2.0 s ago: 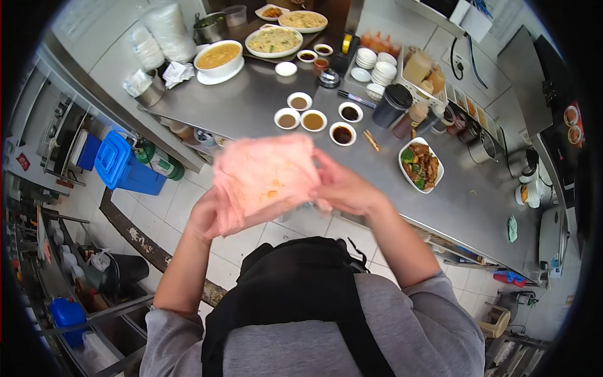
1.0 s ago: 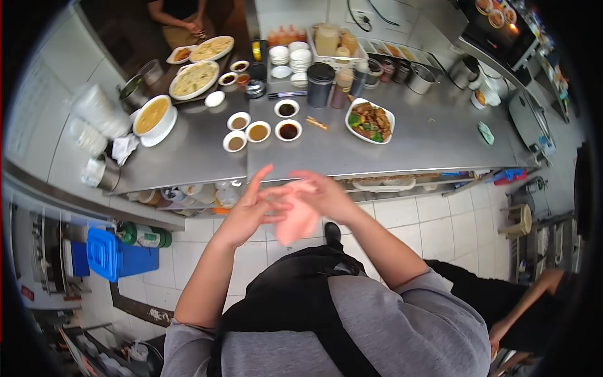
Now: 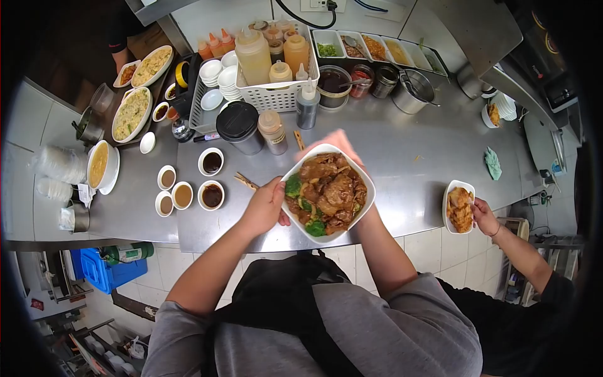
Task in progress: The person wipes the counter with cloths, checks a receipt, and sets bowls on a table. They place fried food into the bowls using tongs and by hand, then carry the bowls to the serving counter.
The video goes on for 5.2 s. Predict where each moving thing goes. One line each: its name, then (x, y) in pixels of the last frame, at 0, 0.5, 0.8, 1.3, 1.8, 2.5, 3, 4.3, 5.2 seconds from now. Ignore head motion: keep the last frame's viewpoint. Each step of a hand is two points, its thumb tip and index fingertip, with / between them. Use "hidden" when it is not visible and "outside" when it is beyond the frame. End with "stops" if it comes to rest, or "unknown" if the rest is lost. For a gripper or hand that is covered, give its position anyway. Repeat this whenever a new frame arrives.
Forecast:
pink cloth: (339, 143) (325, 221) (325, 235) (346, 207) (345, 211) (342, 218) (342, 218) (342, 218) (281, 231)
white square bowl of meat and broccoli: (326, 193) (316, 178) (309, 177) (290, 200) (288, 199) (293, 198) (294, 198) (121, 189) (123, 183)
white square plate of fried pork: (460, 207) (460, 207) (460, 207) (460, 207) (460, 207) (460, 207) (460, 207) (460, 207) (431, 181)
squeeze bottle of reddish-brown sauce: (272, 132) (272, 132) (272, 132) (272, 132) (272, 130) (341, 205) (366, 135) (352, 135) (352, 135)
left hand: (283, 181)/(292, 186) (281, 181)/(290, 184) (277, 186)/(284, 188) (258, 203)/(264, 202) (195, 255)/(206, 241) (256, 203)/(267, 198) (257, 201)/(270, 200) (112, 210)/(121, 208) (271, 233)/(275, 216)
right hand: (355, 157)/(324, 151) (360, 192)/(339, 175) (352, 221)/(329, 213) (332, 222)/(342, 194) (258, 130)/(272, 106) (332, 229)/(345, 206) (355, 130)/(375, 107) (265, 260)/(264, 238) (417, 182)/(425, 191)

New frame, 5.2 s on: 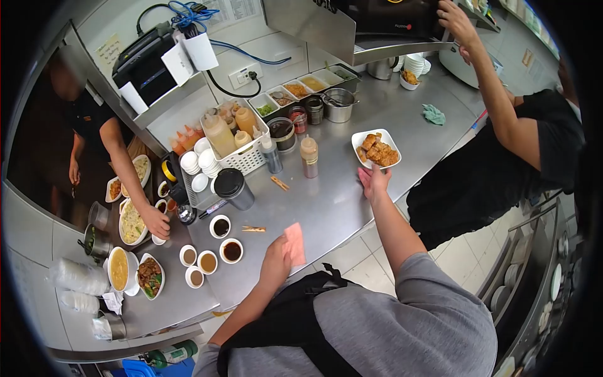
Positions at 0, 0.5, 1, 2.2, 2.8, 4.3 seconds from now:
pink cloth: (294, 244) (261, 251) (261, 251) (123, 282) (228, 269) (313, 204)
white square plate of fried pork: (376, 150) (343, 185) (194, 278) (150, 312) (159, 293) (164, 235)
left hand: (288, 251)/(285, 237) (299, 221)/(296, 209) (179, 291)/(191, 280) (131, 308)/(145, 303) (140, 294)/(155, 290) (150, 270)/(146, 266)
right hand: (373, 161)/(386, 165) (367, 201)/(363, 182) (223, 276)/(217, 246) (129, 279)/(127, 280) (223, 252)/(223, 246) (214, 280)/(193, 248)

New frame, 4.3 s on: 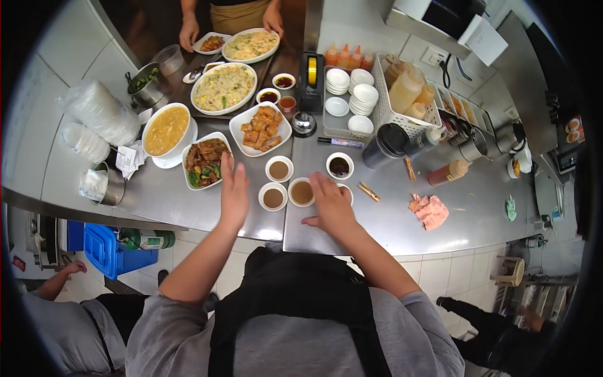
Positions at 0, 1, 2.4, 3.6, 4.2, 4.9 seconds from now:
pink cloth: (429, 211) (429, 211) (429, 211) (456, 236) (449, 197) (403, 222)
small white dish of golden-brown sauce: (301, 192) (262, 73) (185, 94) stops
left hand: (239, 164)/(226, 152) (181, 184)/(165, 173) (183, 192)/(182, 191) (281, 265)/(284, 255) (285, 275)/(287, 262) (269, 285)/(270, 274)
right hand: (307, 220)/(313, 173) (259, 85)/(264, 61) (315, 260)/(323, 255) (466, 239)/(457, 243) (455, 204)/(456, 194) (439, 178)/(452, 172)

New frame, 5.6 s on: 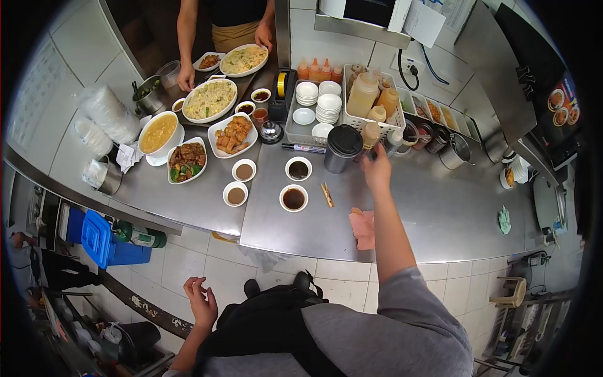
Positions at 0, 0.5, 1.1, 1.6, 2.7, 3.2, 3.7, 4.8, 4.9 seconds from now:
pink cloth: (363, 228) (404, 215) (367, 221) (386, 219) (384, 249) (321, 292) (284, 311) (435, 244) (434, 242)
green cloth: (504, 220) (504, 220) (504, 220) (504, 220) (455, 196) (412, 189) (340, 235) (512, 239) (514, 236)
left hand: (208, 288)/(204, 277) (225, 277)/(225, 265) (349, 233)/(363, 249) (413, 216)/(412, 212) (410, 241)/(405, 235) (333, 291)/(331, 281) (286, 315)/(287, 305) (461, 245)/(457, 238) (459, 240)/(455, 233)
right hand: (362, 154)/(374, 144) (408, 209)/(406, 205) (382, 236)/(389, 215) (503, 237)/(502, 234) (453, 195)/(458, 180) (405, 196)/(410, 175) (341, 266)/(338, 243) (513, 237)/(519, 233) (516, 230)/(521, 230)

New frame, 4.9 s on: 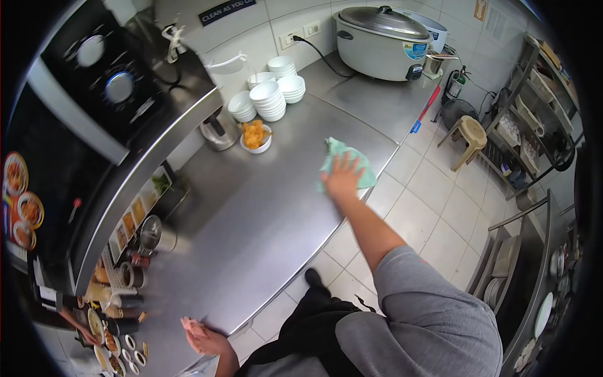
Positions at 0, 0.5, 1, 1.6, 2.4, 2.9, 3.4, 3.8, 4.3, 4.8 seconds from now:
pink cloth: (195, 333) hidden hidden (270, 244) (313, 242) (383, 325) (391, 316) (404, 340) (387, 362) outside
green cloth: (346, 165) (326, 98) (332, 87) (339, 77) (368, 138) (358, 132) (360, 134) (383, 110) (272, 239) (178, 351)
left hand: (196, 324)/(189, 321) (193, 305)/(196, 305) (270, 297)/(261, 299) (270, 242)/(254, 234) (311, 238)/(305, 229) (382, 326)/(379, 330) (384, 318)/(391, 315) (399, 334)/(397, 342) (387, 362)/(383, 366) outside
right hand: (325, 170)/(338, 152) (319, 95)/(326, 86) (320, 53)/(326, 43) (335, 74)/(344, 65) (379, 143)/(371, 130) (303, 34)/(305, 39) (350, 125)/(331, 110) (371, 108)/(375, 97) (265, 276)/(244, 250) (184, 374)/(165, 369)

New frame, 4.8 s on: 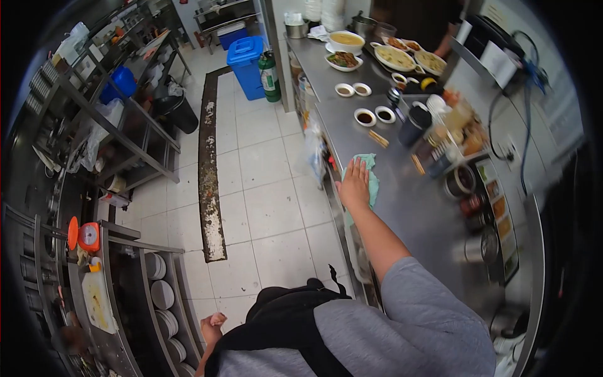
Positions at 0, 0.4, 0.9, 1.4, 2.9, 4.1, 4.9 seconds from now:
pink cloth: (218, 320) (204, 220) (206, 133) (219, 92) (319, 54) (354, 52) (327, 45)
white square bowl of meat and broccoli: (343, 60) (343, 60) (343, 60) (343, 60) (343, 60) (346, 50) (373, 49)
green cloth: (363, 183) (325, 109) (313, 64) (295, 52) (329, 66) (359, 56) (328, 68)
white bowl of yellow soup on a plate: (346, 41) (346, 41) (346, 41) (346, 41) (351, 41) (386, 50) (377, 30)
left hand: (218, 319)/(217, 315) (196, 244)/(195, 247) (204, 132)/(206, 132) (220, 88)/(225, 92) (333, 47)/(335, 52) (362, 42)/(364, 46) (322, 51)/(330, 48)
right hand: (339, 179)/(354, 158) (310, 100)/(312, 91) (294, 58)/(306, 47) (288, 40)/(288, 37) (348, 68)/(352, 72) (347, 64)/(351, 68) (323, 53)/(328, 53)

